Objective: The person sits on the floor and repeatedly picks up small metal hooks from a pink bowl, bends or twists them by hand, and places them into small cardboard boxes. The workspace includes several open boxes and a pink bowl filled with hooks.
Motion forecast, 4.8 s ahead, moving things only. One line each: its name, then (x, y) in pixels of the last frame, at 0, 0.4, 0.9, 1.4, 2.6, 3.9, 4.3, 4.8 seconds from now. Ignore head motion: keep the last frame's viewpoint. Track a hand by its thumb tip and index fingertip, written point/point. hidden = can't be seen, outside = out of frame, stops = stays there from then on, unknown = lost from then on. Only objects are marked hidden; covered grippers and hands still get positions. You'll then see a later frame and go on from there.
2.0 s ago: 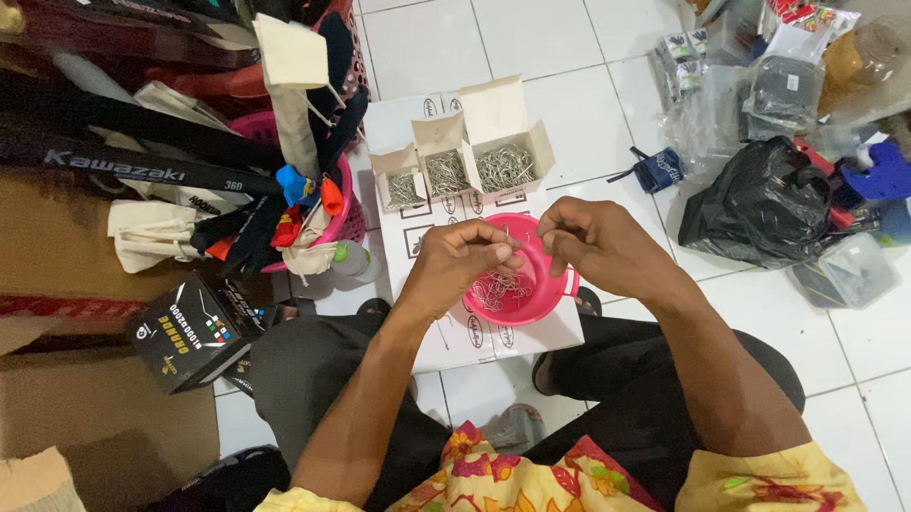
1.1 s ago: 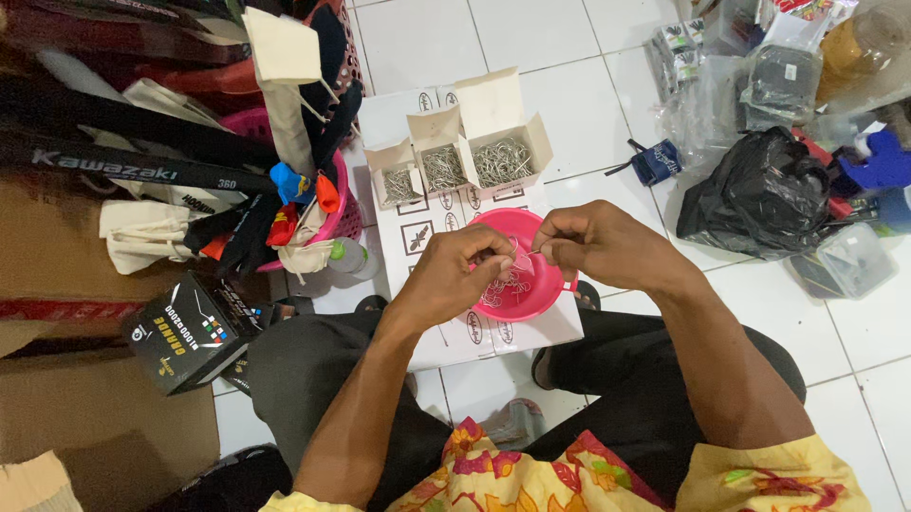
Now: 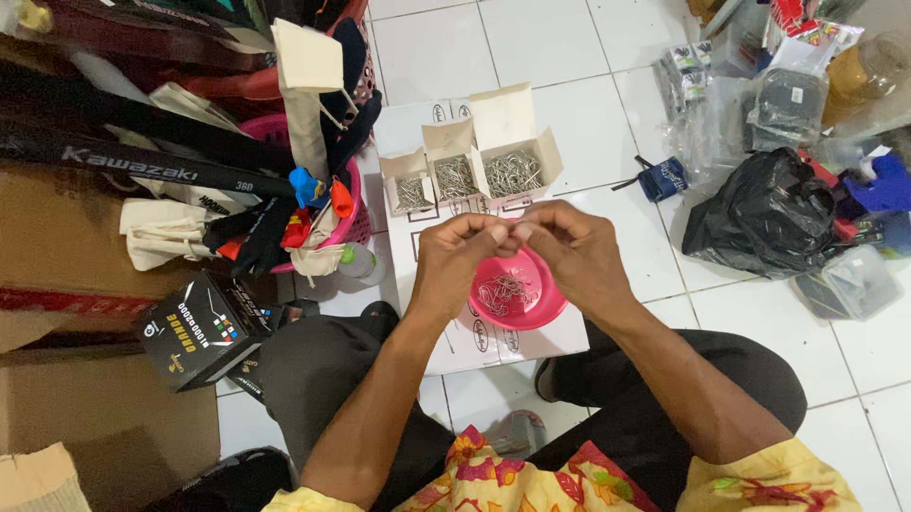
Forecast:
large silver fishing hook: (505, 228) (509, 228) (508, 230) (490, 215) (269, 178) (328, 174) (395, 188) (493, 234)
left hand: (505, 229)/(508, 225) (510, 234)/(510, 227) (510, 238)/(512, 231) (494, 224)/(492, 224) (270, 184)/(277, 172) (329, 178)/(330, 176) (398, 189)/(397, 184) (496, 243)/(499, 239)
right hand: (519, 231)/(521, 227) (525, 240)/(521, 234) (530, 232)/(526, 225) (528, 246)/(525, 245) (454, 225)/(457, 225) (499, 283)/(500, 273) (513, 284)/(506, 286) (524, 280)/(523, 291)

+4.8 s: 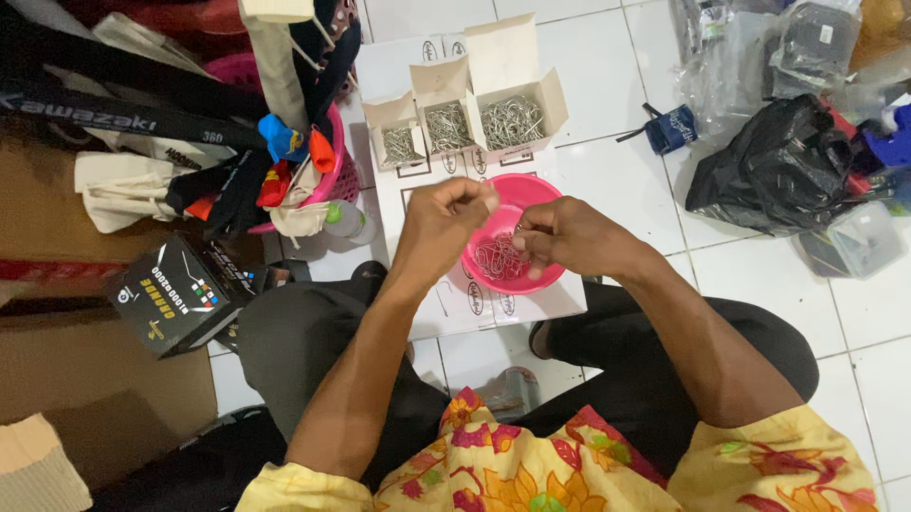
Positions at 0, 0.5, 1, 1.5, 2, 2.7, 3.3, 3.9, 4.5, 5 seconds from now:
large silver fishing hook: (491, 192) (521, 219) (510, 217) (513, 217) (511, 217) (504, 201) (512, 186) (510, 181) stops
silver fishing hook: (520, 232) (530, 246) (527, 234) (527, 236) (524, 237) (525, 218) (519, 184) stops
left hand: (495, 202)/(497, 197) (517, 230)/(527, 218) (505, 229)/(513, 229) (510, 227)/(516, 226) (507, 227)/(510, 227) (504, 212)/(507, 208) (512, 192)/(514, 188) (514, 189)/(512, 184) (504, 185)/(503, 186) (505, 185)/(507, 185)
right hand: (524, 242)/(522, 254) (530, 245)/(526, 248) (541, 249)/(521, 232) (544, 244)/(524, 225) (544, 236)/(521, 209) (537, 247)/(519, 230) (526, 183)/(524, 178) (527, 199)/(517, 193) (520, 193)/(516, 194) (515, 193)/(517, 194)

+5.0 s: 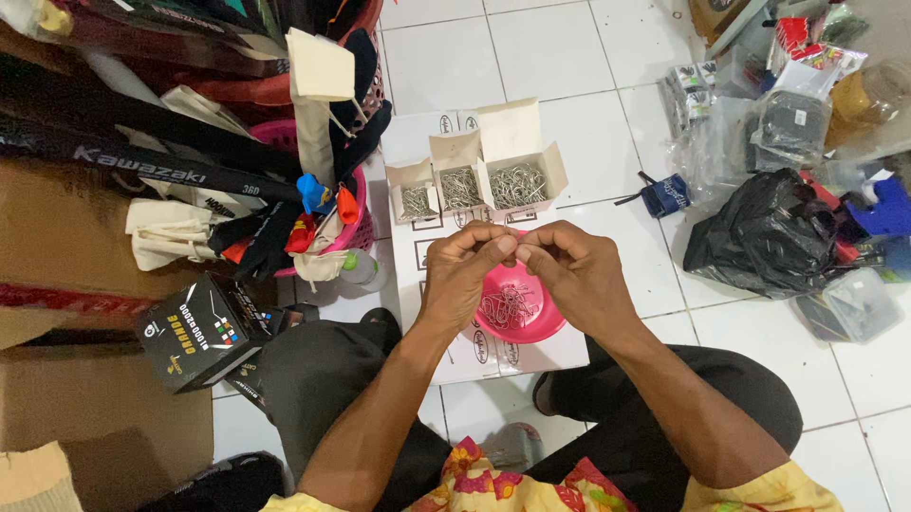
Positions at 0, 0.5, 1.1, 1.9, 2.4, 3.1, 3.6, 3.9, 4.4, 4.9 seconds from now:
large silver fishing hook: (510, 236) (508, 235) (307, 179) (277, 179) (307, 179) (388, 191) (486, 232) (517, 247) (515, 250) (500, 231)
silver fishing hook: hidden hidden hidden hidden hidden hidden (520, 276) (527, 260) (523, 258) (521, 242)
left hand: (510, 240)/(511, 241) (510, 238)/(511, 242) (315, 190)/(323, 188) (284, 193)/(295, 188) (309, 192)/(322, 180) (394, 196)/(392, 196) (490, 238)/(490, 234) (521, 256)/(519, 252) (517, 258)/(513, 254) (501, 234)/(503, 230)
right hand: (518, 248)/(520, 249) (517, 251)/(518, 245) (488, 227)/(485, 231) (467, 184)/(473, 182) (531, 303)/(517, 301) (515, 302)/(523, 301) (524, 277)/(514, 274) (538, 265)/(530, 253) (535, 263)/(527, 261) (531, 257)/(529, 256)

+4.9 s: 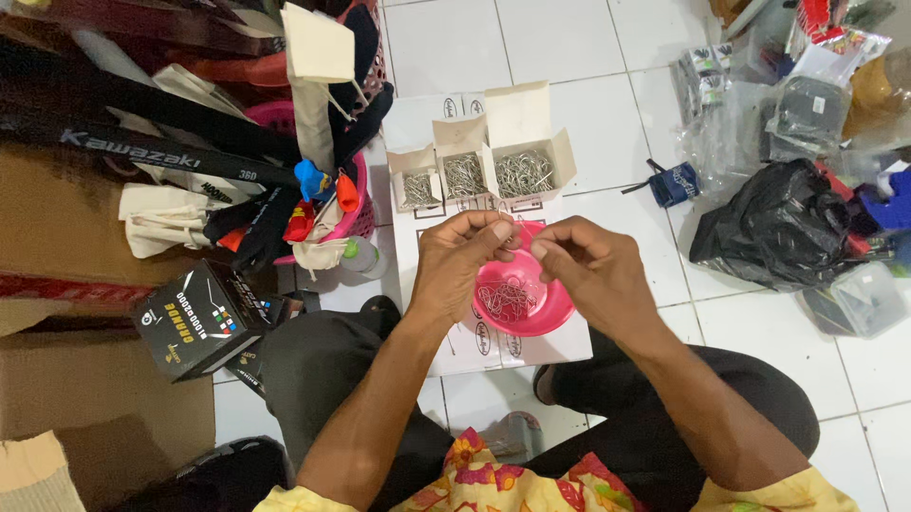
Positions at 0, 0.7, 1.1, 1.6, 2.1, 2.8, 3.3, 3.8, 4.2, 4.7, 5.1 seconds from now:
large silver fishing hook: (505, 222) (492, 212) (227, 172) (203, 172) (232, 169) (317, 169) (312, 172) (382, 183) (463, 214) (522, 255) (523, 262)
silver fishing hook: (527, 235) (500, 228) hidden hidden hidden hidden hidden hidden hidden hidden hidden
left hand: (507, 225)/(509, 221) (494, 216)/(492, 208) (227, 183)/(239, 171) (203, 184)/(218, 169) (231, 181)/(243, 166) (317, 180)/(321, 170) (310, 184)/(317, 175) (380, 186)/(382, 179) (462, 213)/(460, 209) (524, 261)/(523, 259) (524, 268)/(523, 265)
right hand: (537, 250)/(535, 249) (504, 230)/(505, 227) (444, 223)/(448, 226) (418, 191)/(422, 187) (480, 298)/(488, 294) (507, 295)/(508, 297) (516, 288)/(519, 293) (523, 290)/(511, 289) (533, 279)/(526, 285) (540, 266)/(533, 267) (542, 269)/(535, 271)

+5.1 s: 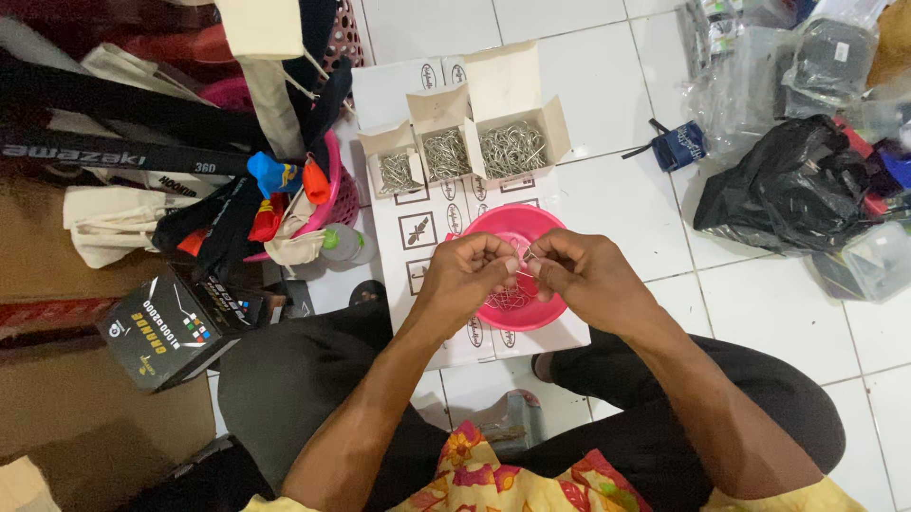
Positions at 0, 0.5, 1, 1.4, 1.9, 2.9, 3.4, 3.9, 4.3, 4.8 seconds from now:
large silver fishing hook: (514, 256) (509, 246) (509, 245) (514, 249) (514, 247) (425, 213) (140, 204) (93, 211) (138, 210) (227, 191)
silver fishing hook: (527, 262) (525, 259) (527, 262) (532, 253) (539, 234) (445, 220) hidden hidden hidden hidden
left hand: (515, 263)/(514, 258) (511, 255)/(511, 249) (508, 253)/(507, 247) (512, 255)/(509, 246) (518, 255)/(516, 245) (429, 220)/(425, 210) (144, 213)/(158, 204) (97, 220)/(116, 213) (139, 222)/(157, 213) (229, 199)/(233, 199)
right hand: (534, 265)/(527, 266) (534, 270)/(526, 259) (544, 258)/(536, 254) (542, 255)/(537, 247) (555, 240)/(548, 234) (453, 219)/(451, 219) (393, 175)/(391, 172) (386, 168)/(399, 154) (528, 267)/(515, 266) (500, 268)/(490, 266)

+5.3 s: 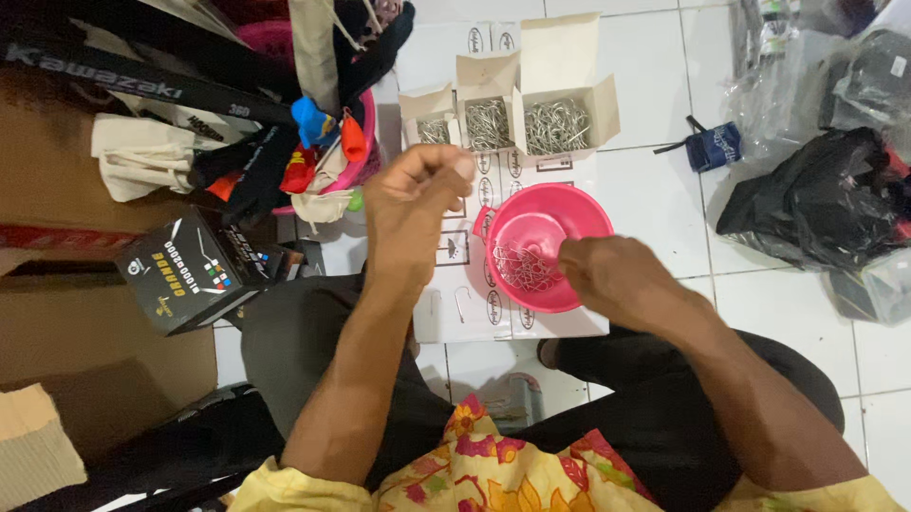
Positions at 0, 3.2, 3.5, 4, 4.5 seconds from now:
large silver fishing hook: (465, 161) (327, 145) (318, 146) (327, 145) (354, 142)
left hand: (469, 169)/(463, 159) (335, 166)/(335, 162) (323, 168)/(326, 165) (341, 163)/(337, 171) (365, 169)/(358, 165)

